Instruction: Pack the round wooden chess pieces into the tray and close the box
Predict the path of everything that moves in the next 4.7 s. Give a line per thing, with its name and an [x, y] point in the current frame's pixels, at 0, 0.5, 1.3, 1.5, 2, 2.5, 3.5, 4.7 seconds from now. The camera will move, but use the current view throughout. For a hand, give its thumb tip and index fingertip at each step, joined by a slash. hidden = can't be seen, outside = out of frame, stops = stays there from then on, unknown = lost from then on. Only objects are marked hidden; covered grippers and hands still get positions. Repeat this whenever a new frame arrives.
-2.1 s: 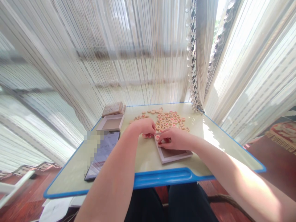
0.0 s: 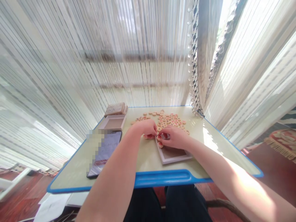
left hand: [156, 136]/[155, 138] [155, 136]/[155, 138] [157, 125]/[160, 124] [155, 126]/[160, 125] [159, 121]/[161, 120] [166, 120]/[164, 120] [154, 124]/[157, 123] [154, 126]/[159, 127]
right hand: [159, 139]/[159, 137] [159, 139]/[158, 137] [179, 122]/[176, 122] [178, 121]/[175, 123] [184, 122]/[181, 122] [176, 121]/[174, 120] [182, 123]/[177, 123] [175, 124]/[173, 123]

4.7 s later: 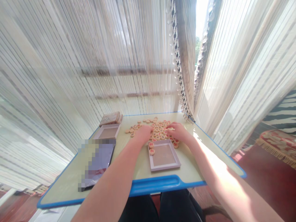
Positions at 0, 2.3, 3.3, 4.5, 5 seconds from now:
left hand: [148, 134]/[152, 135] [141, 132]/[143, 130] unknown
right hand: [168, 131]/[166, 130] [177, 131]/[174, 131] stops

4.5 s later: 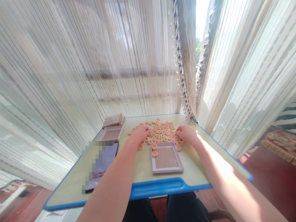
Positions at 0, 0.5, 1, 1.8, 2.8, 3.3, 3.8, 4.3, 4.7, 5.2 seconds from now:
round wooden chess piece with red character: hidden hidden hidden hidden [164, 133] [159, 133] [159, 132] [161, 132] [160, 132] [155, 153]
left hand: [148, 131]/[149, 133] [139, 130]/[142, 129] [138, 139]/[141, 134] [145, 134]/[144, 138] [151, 133]/[152, 134] [161, 129]/[162, 132] [162, 130]/[161, 128] [161, 132]/[162, 132] [162, 133]/[162, 132] [148, 133]/[147, 135]
right hand: [177, 133]/[177, 132] [177, 133]/[177, 132] [177, 132]/[176, 132] [176, 132]/[176, 132] [165, 135]/[163, 131] [159, 135]/[159, 133] [160, 134]/[158, 130] [160, 135]/[161, 132] [161, 135]/[160, 131] [157, 157]/[156, 152]

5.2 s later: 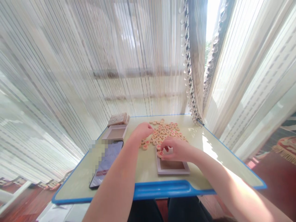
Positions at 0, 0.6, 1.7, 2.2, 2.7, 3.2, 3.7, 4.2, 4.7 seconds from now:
round wooden chess piece with red character: hidden hidden hidden hidden hidden hidden [173, 123] [171, 115] [173, 144]
left hand: [154, 133]/[152, 135] [156, 139]/[153, 140] [156, 138]/[154, 141] [152, 129]/[155, 127] [160, 120]/[163, 120] [166, 124]/[165, 125] [165, 125]/[166, 125] [171, 117]/[171, 117] [151, 138]/[153, 138]
right hand: [162, 157]/[162, 152] [161, 157]/[160, 152] [161, 156]/[160, 152] [173, 129]/[170, 127] [175, 114]/[171, 111] [179, 118]/[176, 118] [174, 124]/[172, 122] [171, 114]/[170, 113] [172, 145]/[171, 140]

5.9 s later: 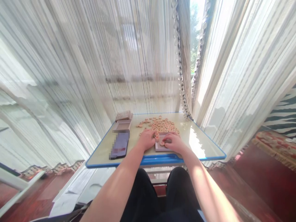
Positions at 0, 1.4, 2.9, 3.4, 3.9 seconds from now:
round wooden chess piece with red character: [162, 143] [157, 143] stops
right hand: [163, 144]/[162, 143] [160, 148]/[157, 147] [158, 145]/[158, 145] stops

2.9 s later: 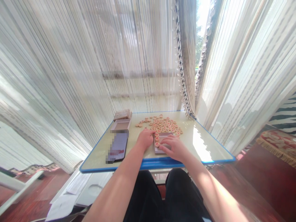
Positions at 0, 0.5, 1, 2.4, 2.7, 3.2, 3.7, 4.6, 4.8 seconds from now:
left hand: [150, 136]/[156, 132] [150, 136]/[156, 132] [149, 135]/[155, 131] [147, 133]/[152, 129] [147, 131]/[151, 127] [148, 118]/[152, 114] [152, 124]/[155, 124] [156, 125]/[160, 124] [156, 125]/[160, 124]
right hand: [160, 146]/[159, 147] [161, 146]/[161, 147] [162, 145]/[161, 145] [178, 124]/[176, 123] [176, 127]/[173, 126] [174, 121]/[170, 121] [178, 125]/[174, 123] [170, 125]/[168, 126] [170, 125]/[169, 125]

